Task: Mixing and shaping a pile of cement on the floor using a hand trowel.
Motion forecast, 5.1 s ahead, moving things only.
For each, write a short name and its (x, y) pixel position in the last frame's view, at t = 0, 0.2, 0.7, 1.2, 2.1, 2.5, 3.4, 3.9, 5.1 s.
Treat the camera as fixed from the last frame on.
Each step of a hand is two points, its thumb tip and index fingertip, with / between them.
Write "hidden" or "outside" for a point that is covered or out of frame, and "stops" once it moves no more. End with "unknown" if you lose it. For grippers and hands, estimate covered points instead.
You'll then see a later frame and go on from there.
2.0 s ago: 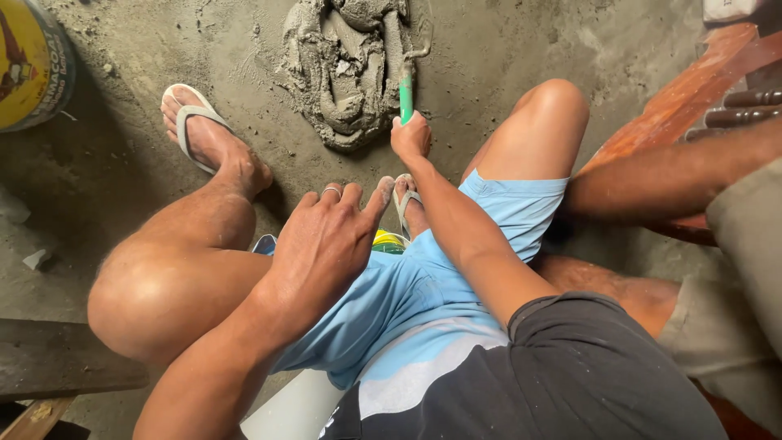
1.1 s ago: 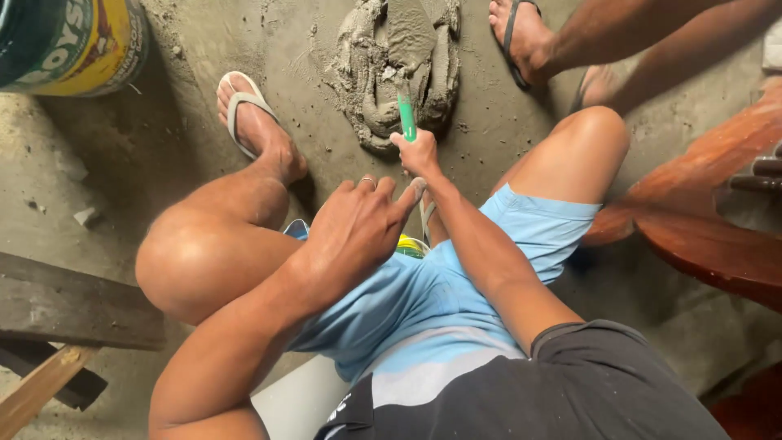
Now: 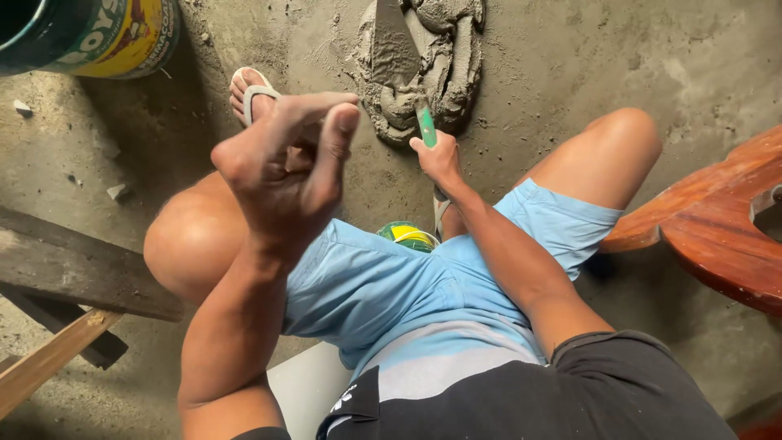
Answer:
hand trowel with green handle: (417, 98) (402, 109) (360, 109) (348, 93) (431, 174) (428, 119) (411, 84) (400, 61) outside
left hand: (345, 104)/(352, 111) (338, 117)/(351, 129) (335, 118)/(344, 133) (330, 124)/(339, 129) (350, 117)/(361, 135) (352, 117)/(360, 132) (343, 140)/(352, 150) (335, 134)/(347, 145) (251, 171)/(266, 148)
right hand: (412, 140)/(427, 151) (399, 146)/(408, 151) (365, 131)/(365, 151) (372, 107)/(365, 129) (446, 188)/(463, 192) (439, 150)/(444, 149) (358, 121)/(359, 140) (399, 81)/(392, 100) outside

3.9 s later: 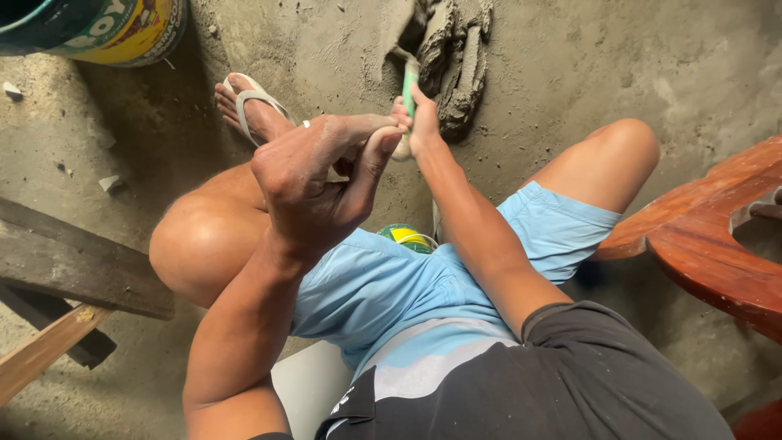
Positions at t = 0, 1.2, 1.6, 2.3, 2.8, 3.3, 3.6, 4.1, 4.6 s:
hand trowel with green handle: (409, 64) outside outside outside outside (565, 26) (553, 30) (477, 54) (491, 47)
left hand: (386, 123)/(394, 135) (322, 152)/(328, 133) (287, 72)/(287, 68) (262, 53)/(258, 58) (267, 67)/(254, 58) (266, 53)/(262, 42) (378, 50)/(383, 44) (402, 43)/(401, 58) (394, 69)/(399, 56)
right hand: (407, 83)/(400, 102) outside outside outside outside (574, 62)/(584, 65) (554, 57)/(560, 62) (494, 89)/(506, 84) (482, 157)/(499, 158)

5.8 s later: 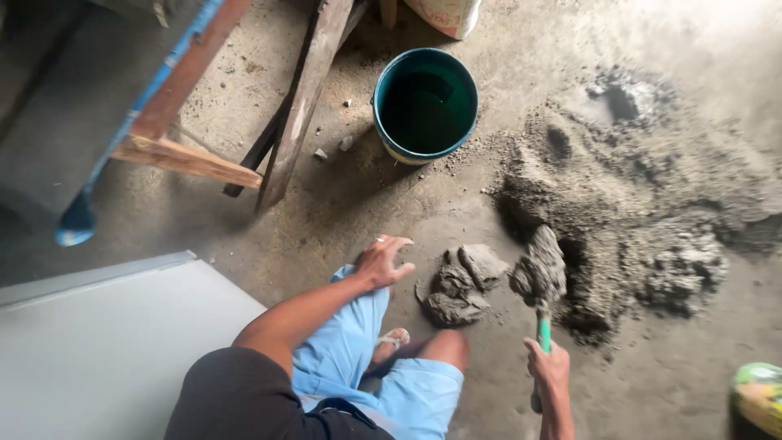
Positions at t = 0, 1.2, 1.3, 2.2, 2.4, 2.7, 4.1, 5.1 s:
hand trowel with green handle: (542, 310) outside outside (496, 393) (472, 401) (447, 397) (554, 250) outside
left hand: (411, 267)/(411, 244) (207, 352)/(214, 344) (206, 338)/(214, 329) (377, 351)/(377, 341) (405, 348)/(407, 339) (406, 345)/(406, 341) (261, 312)/(263, 308) (184, 376)/(198, 371)
right hand: (527, 340)/(536, 355) outside outside (467, 420)/(474, 429) (453, 423)/(460, 438) (440, 416)/(443, 425) (530, 316)/(535, 319) outside

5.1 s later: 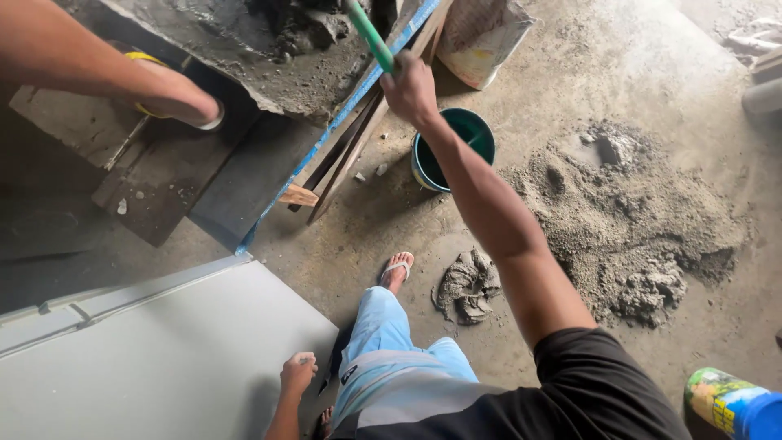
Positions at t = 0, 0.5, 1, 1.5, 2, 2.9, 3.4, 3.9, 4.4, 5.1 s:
hand trowel with green handle: (357, 15) (544, 271) (554, 434) outside outside (554, 391) (580, 366) (547, 313) (537, 324) (553, 410)
left hand: (312, 358)/(316, 356) (342, 326)/(344, 323) (403, 362)/(404, 358) (381, 400)/(387, 399) (525, 396)/(524, 398) (515, 366)/(497, 359) (566, 375)/(537, 373) (527, 334)/(521, 336) (519, 345)/(510, 343) (520, 436)/(506, 439)
right hand: (388, 73)/(389, 74) (506, 319)/(520, 327) outside outside outside (521, 389)/(516, 391) (529, 373)/(524, 377) (572, 401)/(545, 404) (554, 407)/(534, 409) (540, 413)/(534, 413)

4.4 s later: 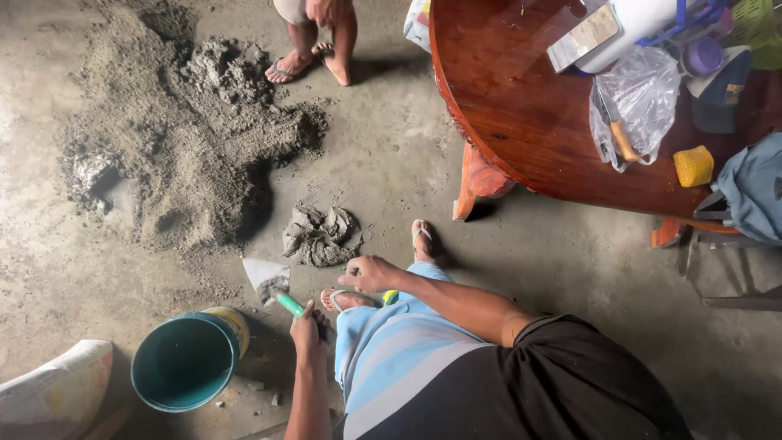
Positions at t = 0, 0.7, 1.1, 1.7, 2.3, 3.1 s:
hand trowel with green handle: (281, 297) (361, 199) (360, 192) (333, 202) (338, 201) (357, 242)
left hand: (311, 300)/(312, 311) (396, 224)/(406, 230) (340, 237)/(337, 240) (336, 229)/(329, 228) (307, 244)/(300, 243) (302, 250)/(302, 257)
right hand: (336, 281)/(351, 281) (369, 212)/(373, 213) (362, 204)/(369, 201) (345, 212)/(349, 212) (352, 223)/(355, 219) (361, 261)/(367, 258)

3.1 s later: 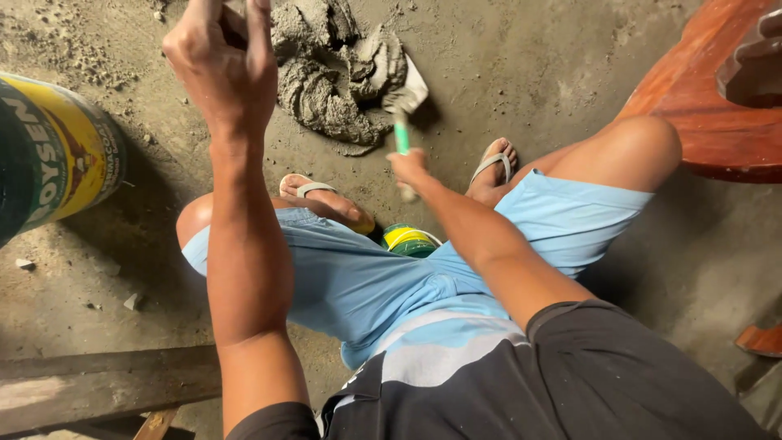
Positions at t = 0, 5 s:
hand trowel with green handle: (400, 115) (359, 133)
right hand: (389, 156)/(401, 157) (378, 173)/(388, 158)

